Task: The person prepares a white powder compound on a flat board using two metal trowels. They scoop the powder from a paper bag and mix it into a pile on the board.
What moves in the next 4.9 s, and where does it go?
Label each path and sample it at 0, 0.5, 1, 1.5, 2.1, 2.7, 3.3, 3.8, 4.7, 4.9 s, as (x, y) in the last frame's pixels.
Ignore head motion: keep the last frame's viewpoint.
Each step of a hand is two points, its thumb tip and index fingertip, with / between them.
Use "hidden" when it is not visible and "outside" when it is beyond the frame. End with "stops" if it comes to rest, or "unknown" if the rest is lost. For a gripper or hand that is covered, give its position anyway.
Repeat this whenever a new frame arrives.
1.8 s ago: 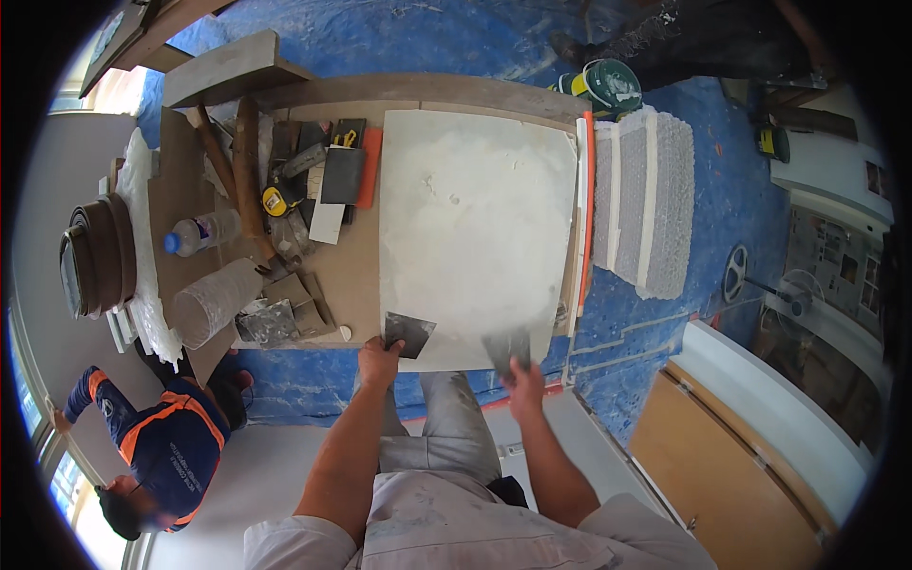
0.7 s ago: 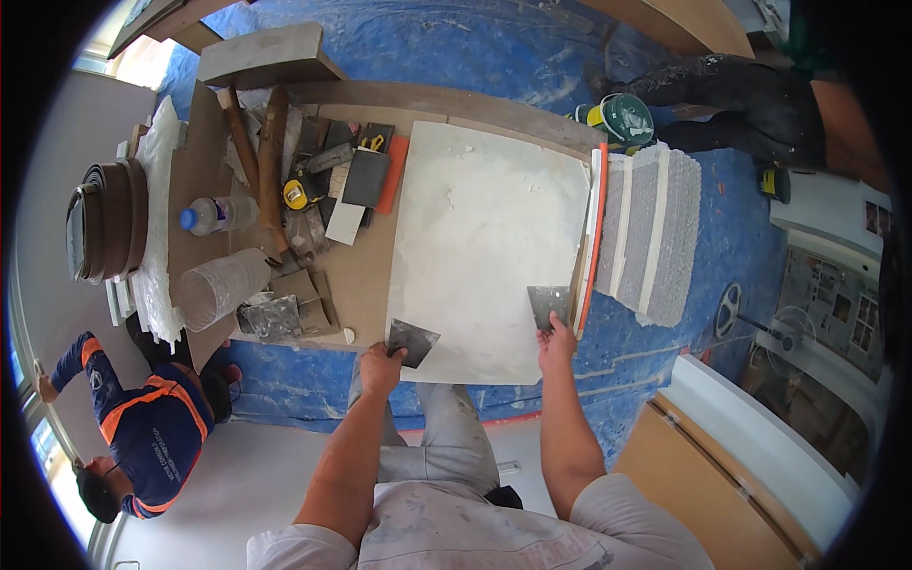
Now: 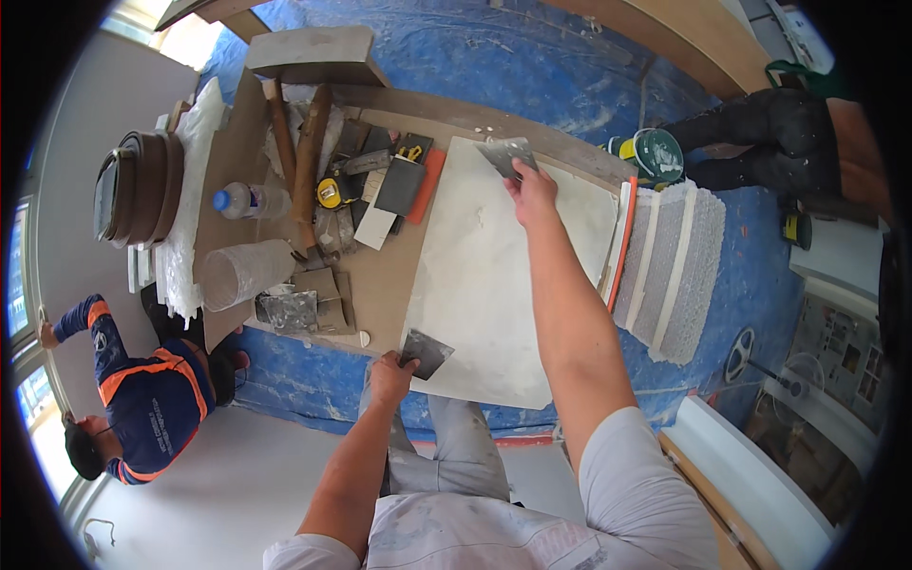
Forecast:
metal trowel blade with dark grip: (425, 353) (411, 328) (390, 340) (380, 397) (343, 340) (379, 322) (500, 430) (574, 474) (607, 450) (594, 444)
metal trowel blade with dark grip: (509, 157) (491, 300) (413, 371) (399, 347) (394, 311) (402, 324) stops
left hand: (417, 363)/(398, 366) (393, 337)/(394, 339) (364, 352)/(366, 355) (358, 397)/(356, 388) (344, 364)/(340, 361) (380, 351)/(372, 342) (378, 411)/(379, 402) (363, 475)/(363, 477) (586, 421)/(580, 406) (603, 380)/(598, 358)
right hand: (514, 162)/(517, 164) (504, 305)/(502, 301) (421, 364)/(419, 345) (406, 357)/(409, 352) (406, 335)/(395, 312) (423, 366)/(424, 349) (498, 448)/(499, 440) (569, 489)/(571, 481) (611, 461)/(614, 451) (601, 447)/(603, 437)

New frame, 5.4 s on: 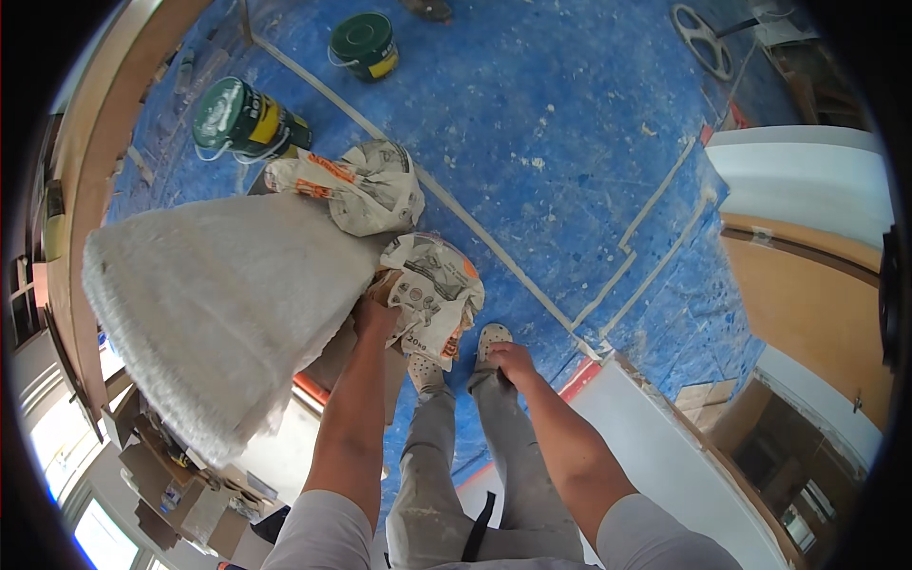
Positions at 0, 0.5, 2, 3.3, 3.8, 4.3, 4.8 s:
metal trowel blade with dark grip: (483, 373) (465, 368) outside outside hidden hidden hidden
paper bag of white powder: (430, 295) (423, 297) (473, 552) outside (292, 548) (287, 553) (304, 543)
left hand: (397, 307)/(368, 293) (404, 306)/(383, 301) (449, 564)/(445, 552) (166, 547)/(154, 503) (253, 514)/(249, 486) (262, 506)/(254, 479) (280, 495)/(275, 450)
right hand: (488, 360)/(487, 351) (447, 328)/(449, 329) outside (290, 568)/(295, 541) (305, 541)/(280, 509) (313, 560)/(305, 542) outside

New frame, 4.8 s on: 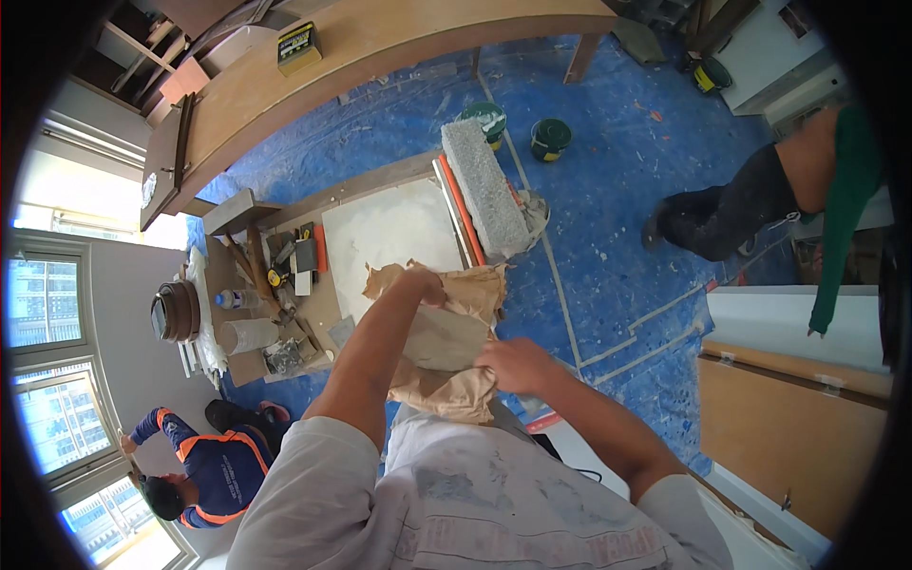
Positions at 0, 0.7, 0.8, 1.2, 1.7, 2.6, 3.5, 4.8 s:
metal trowel blade with dark grip: hidden (502, 341) (461, 345) (421, 340) (425, 337) (427, 332) (424, 340) (368, 263)
left hand: (435, 310)/(439, 290) (400, 395)/(414, 389) (399, 396)/(413, 392) (380, 417)/(388, 399) (387, 378)/(384, 404) (403, 381)/(405, 400) (402, 378)/(406, 398) (339, 467)/(347, 485)
right hand: (505, 376)/(482, 367) (499, 284)/(495, 314) (458, 296)/(465, 319) (430, 353)/(441, 329) (429, 344)/(441, 336) (433, 334)/(425, 325) (427, 346)/(414, 337) (370, 257)/(363, 246)

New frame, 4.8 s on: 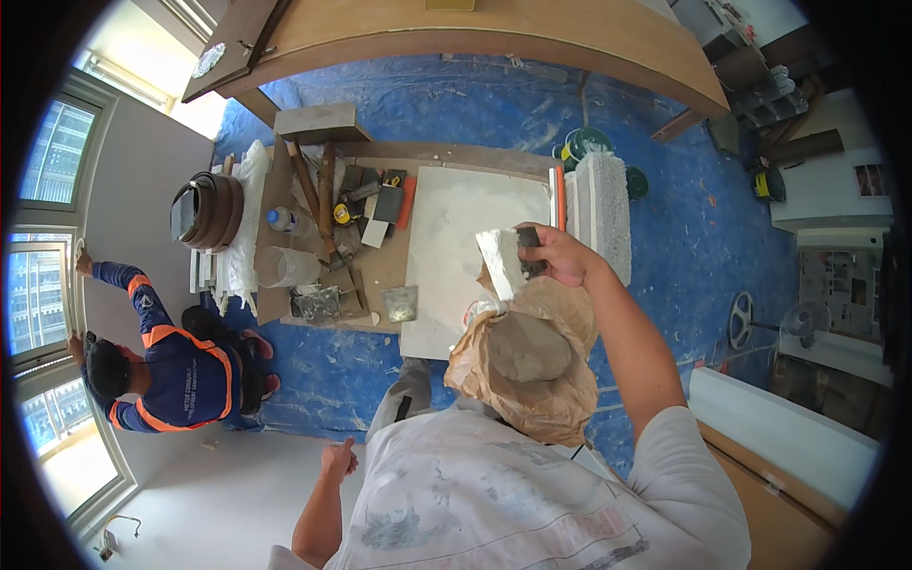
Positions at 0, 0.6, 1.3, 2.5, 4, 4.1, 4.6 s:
metal trowel blade with dark grip: (510, 258) (490, 263) (541, 242) (514, 351) (510, 246) (502, 234) (496, 249)
left hand: (351, 438)/(354, 458) (344, 481)/(347, 500) (358, 458)/(355, 470) (354, 456)/(350, 461) (357, 457)/(351, 459) (355, 460)/(352, 470) (350, 467)/(347, 482)
right hand: (519, 254)/(509, 237) (490, 257)/(492, 248) (546, 246)/(548, 234) (523, 354)/(509, 348) (518, 249)/(508, 234) (509, 234)/(505, 222) (504, 247)/(507, 235)

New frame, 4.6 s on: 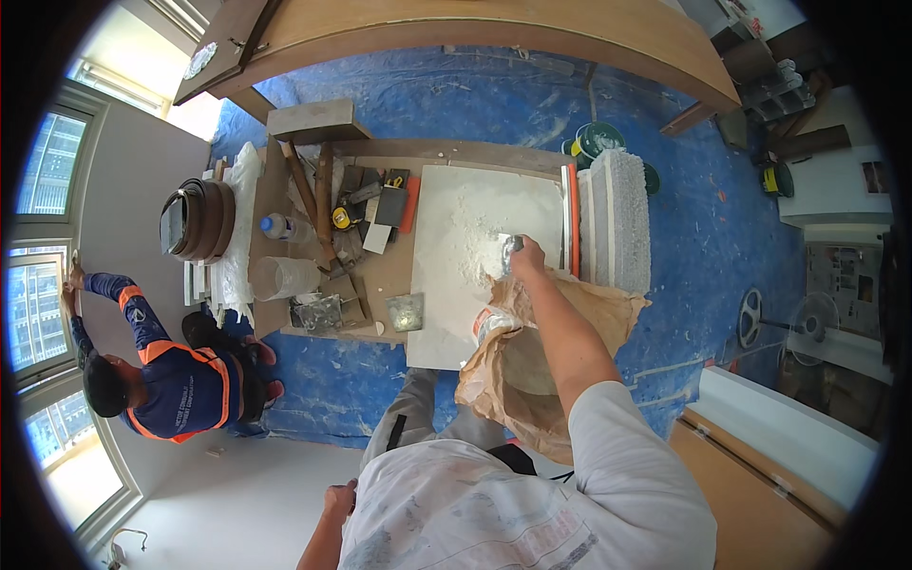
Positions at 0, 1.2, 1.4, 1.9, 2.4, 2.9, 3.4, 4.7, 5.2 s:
metal trowel blade with dark grip: (503, 252) (541, 340) (544, 332) (527, 330) (517, 351) (537, 341) (554, 336) (555, 347) (538, 347)
left hand: (356, 483)/(354, 498) (359, 462)/(352, 468) (360, 462)/(353, 468) (359, 462)/(353, 472) (357, 461)/(349, 465) (354, 462)/(347, 465) stops
right hand: (511, 250)/(514, 237) (550, 353)/(541, 335) (549, 345)/(542, 332) (534, 347)/(524, 336) (530, 358)/(517, 343) (544, 354)/(531, 340) (560, 355)/(551, 340) (560, 354)/(555, 336) (545, 351)/(543, 333)

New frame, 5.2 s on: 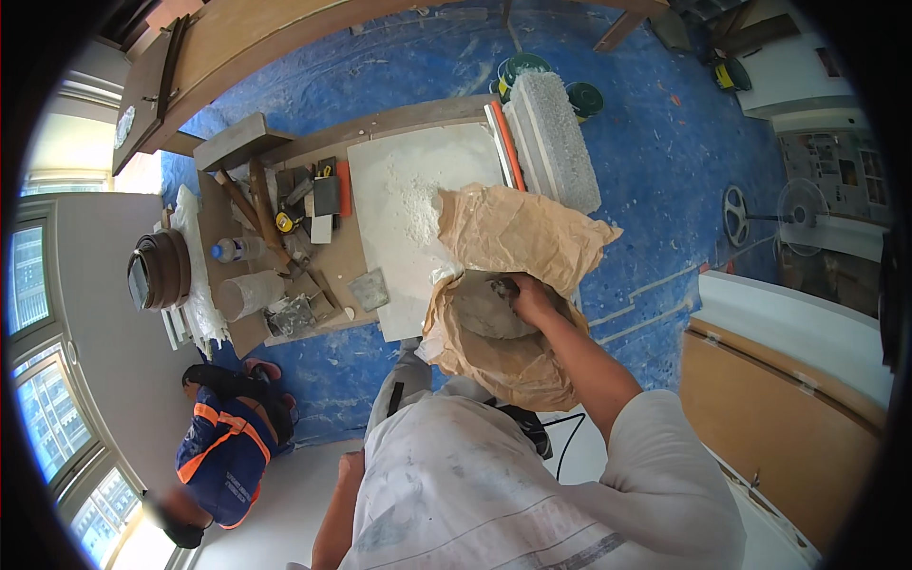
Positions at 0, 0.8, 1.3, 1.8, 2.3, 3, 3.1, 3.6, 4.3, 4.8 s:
metal trowel blade with dark grip: (504, 289) (482, 301) (503, 312) (507, 296) (460, 191) (450, 206) (445, 204) (441, 185) (408, 268) (409, 262)
left hand: (364, 452)/(362, 450) (362, 455)/(362, 470) (366, 449)/(362, 457) (369, 439)/(367, 445) (375, 448)/(375, 456) (380, 492)/(378, 487) (380, 485)/(378, 479) (386, 483)/(382, 484) (387, 476)/(392, 477) (380, 478)/(380, 478)
right hand: (512, 291)/(506, 274) (495, 306)/(480, 290) (516, 303)/(496, 294) (525, 286)/(502, 274) (480, 188)/(463, 172) (467, 203)/(462, 190) (465, 199)/(461, 187) (457, 189)/(452, 179) (411, 283)/(411, 268) (417, 276)/(424, 262)

